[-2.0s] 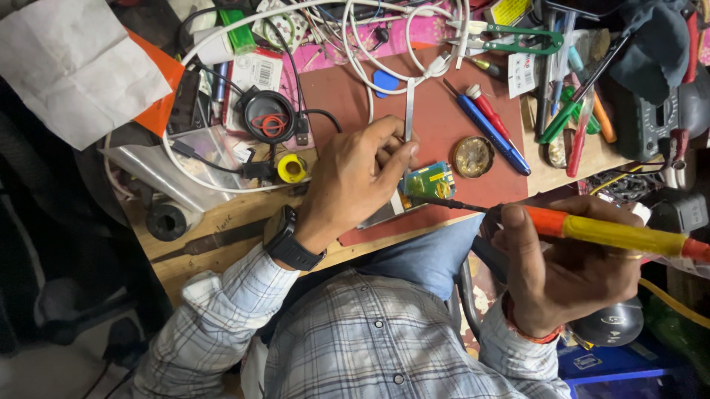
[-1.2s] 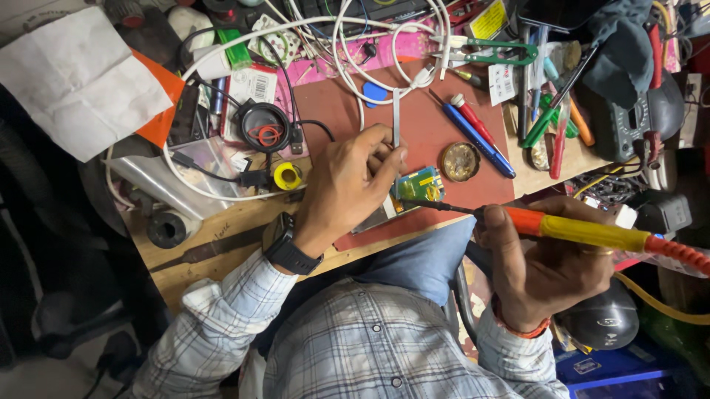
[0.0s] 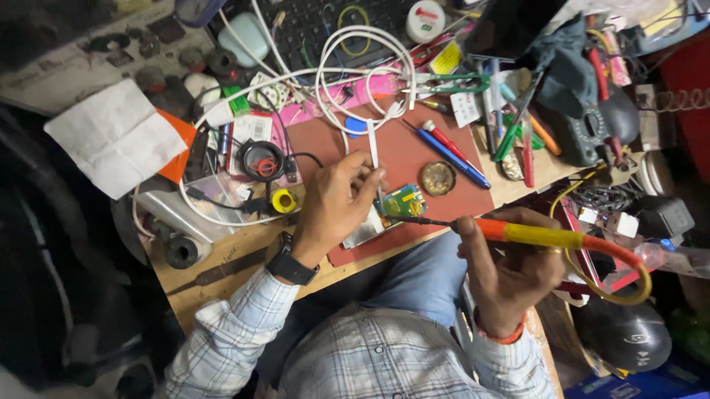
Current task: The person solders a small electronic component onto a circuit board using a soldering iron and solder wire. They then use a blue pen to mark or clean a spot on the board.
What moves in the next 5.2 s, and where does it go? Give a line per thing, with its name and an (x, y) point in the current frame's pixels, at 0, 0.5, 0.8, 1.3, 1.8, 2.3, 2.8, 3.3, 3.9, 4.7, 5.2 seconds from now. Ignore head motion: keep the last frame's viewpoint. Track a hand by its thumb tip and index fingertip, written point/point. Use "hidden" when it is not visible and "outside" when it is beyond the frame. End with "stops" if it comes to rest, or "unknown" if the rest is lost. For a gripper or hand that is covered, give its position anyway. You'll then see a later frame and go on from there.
orange and yellow soldering iron: (510, 232) (531, 263) (540, 285) (535, 261) (519, 260) (511, 248) (493, 237) (484, 241) (539, 242) (546, 218) (527, 276)
metal tweezers: (375, 158) (387, 174) (394, 188) (393, 176) (380, 171) (377, 175) (365, 160) (356, 160) (357, 162) (363, 162) (363, 161)
left hand: (381, 172)/(377, 172) (392, 187)/(392, 186) (399, 201)/(398, 198) (397, 191)/(397, 187) (388, 185)/(387, 181) (383, 189)/(384, 179) (369, 175)/(373, 168) (364, 174)/(363, 171) (365, 177)/(365, 170) stops
right hand: (468, 219)/(504, 211) (486, 248)/(529, 247) (497, 272)/(539, 269) (494, 251)/(532, 247) (484, 257)/(523, 245) (471, 241)/(510, 230) (450, 223)/(494, 214) (441, 227)/(493, 223) (500, 216)/(545, 225) (515, 195)/(551, 202) (490, 252)/(537, 266)

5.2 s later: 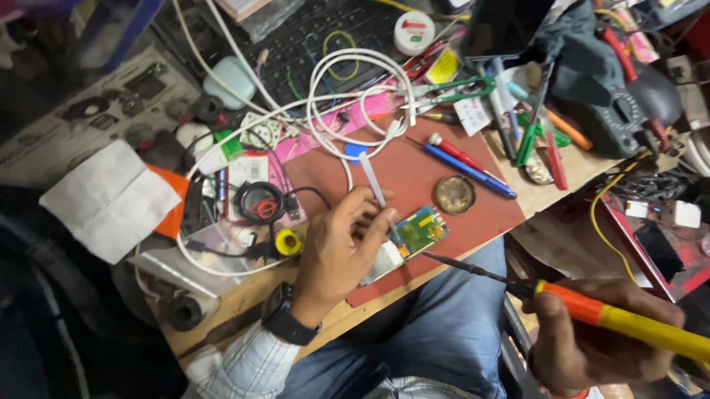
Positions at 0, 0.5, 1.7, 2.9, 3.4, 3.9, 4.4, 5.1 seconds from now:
orange and yellow soldering iron: (606, 316) (569, 300) (535, 246) (533, 255) (544, 257) (549, 254) (550, 253) (544, 264)
left hand: (390, 214)/(387, 200) (390, 217)/(386, 201) (390, 218)/(385, 208) (393, 221)/(395, 216) (398, 221)/(401, 218) (400, 219)/(403, 216) (397, 219)/(400, 213) (400, 212)/(395, 207)
right hand: (549, 287)/(618, 302) (509, 280)/(612, 300) (480, 241)/(533, 216) (475, 242)/(525, 230) (491, 246)/(544, 230) (493, 249)/(546, 228) (494, 244)/(547, 226) (483, 254)/(549, 238)

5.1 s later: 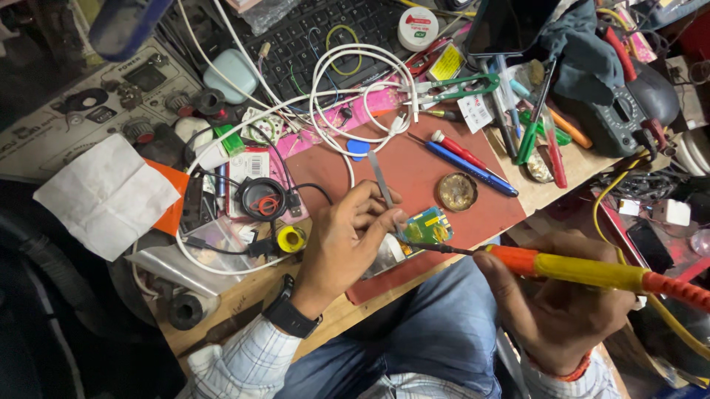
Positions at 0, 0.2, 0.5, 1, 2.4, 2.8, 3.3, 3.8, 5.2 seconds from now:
orange and yellow soldering iron: (544, 265) (542, 269) (543, 278) (550, 301) (552, 291) (556, 295) (558, 298) (557, 288) (561, 300)
metal tweezers: (385, 194) (386, 195) (383, 196) (382, 195) (391, 203) (392, 201) (400, 207) (399, 201) (390, 197)
left hand: (398, 211)/(392, 205) (398, 211)/(392, 205) (395, 211)/(389, 205) (394, 210)/(387, 206) (400, 218)/(397, 211) (404, 218)/(401, 211) (409, 223)/(407, 215) (410, 218)/(408, 211) (403, 212)/(391, 209)
right hand: (482, 254)/(549, 239) (479, 261)/(545, 244) (485, 270)/(549, 254) (495, 282)/(563, 278) (493, 275)/(565, 263) (496, 278)/(569, 270) (499, 280)/(567, 268) (502, 274)/(572, 261) (506, 282)/(624, 298)

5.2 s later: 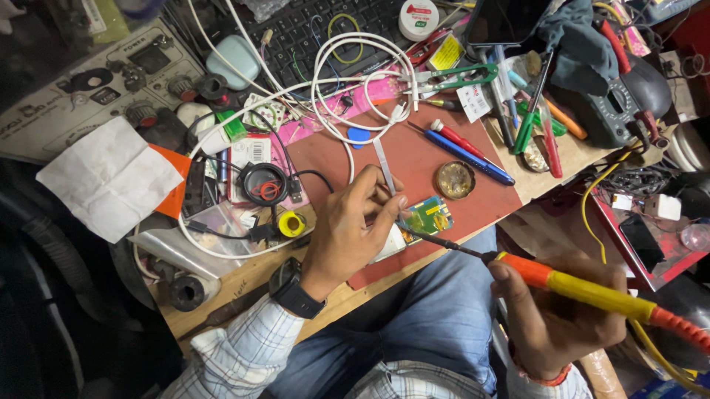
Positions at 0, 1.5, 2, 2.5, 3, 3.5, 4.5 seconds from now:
orange and yellow soldering iron: (555, 282) (554, 292) (555, 298) (554, 293) (549, 289) (544, 292) (542, 297)
left hand: (402, 197)/(390, 195) (397, 200)/(395, 196) (400, 204)/(396, 197) (401, 206)/(396, 194) (405, 207)/(396, 197) (401, 207)/(392, 202) (401, 214)/(395, 204)
right hand: (502, 266)/(614, 277) (500, 271)/(602, 285) (500, 277)/(595, 294) (500, 269)/(577, 269) (498, 264)/(550, 269) (492, 270)/(541, 274) (493, 275)/(542, 278)

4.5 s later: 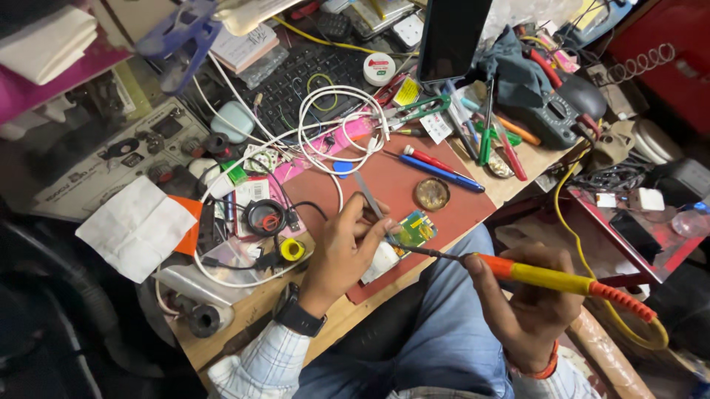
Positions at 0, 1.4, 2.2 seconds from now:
orange and yellow soldering iron: (518, 272) (577, 293) (543, 298)
metal tweezers: (375, 207) (353, 215) hidden
left hand: (387, 221)/(381, 214) (381, 206)/(379, 196) (520, 301)/(521, 295)
right hand: (473, 260)/(514, 254) (522, 276)/(572, 273) (522, 279)/(510, 262)

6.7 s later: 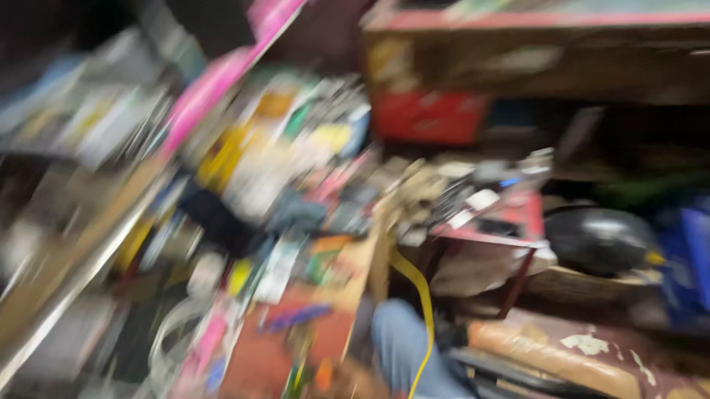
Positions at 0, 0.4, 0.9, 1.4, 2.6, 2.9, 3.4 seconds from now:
orange and yellow soldering iron: (324, 375) (340, 371) (333, 364) (367, 347) (471, 294) (447, 300) (432, 293)
left hand: (260, 387)/(255, 387) (254, 395)/(247, 381) (251, 389)/(249, 384) (249, 385)/(251, 386) stops
right hand: (327, 384)/(308, 364) outside/(313, 378) outside/(312, 372) (359, 356)/(361, 331) (458, 297)/(440, 290) (445, 301)/(428, 287) (433, 293)/(418, 284)

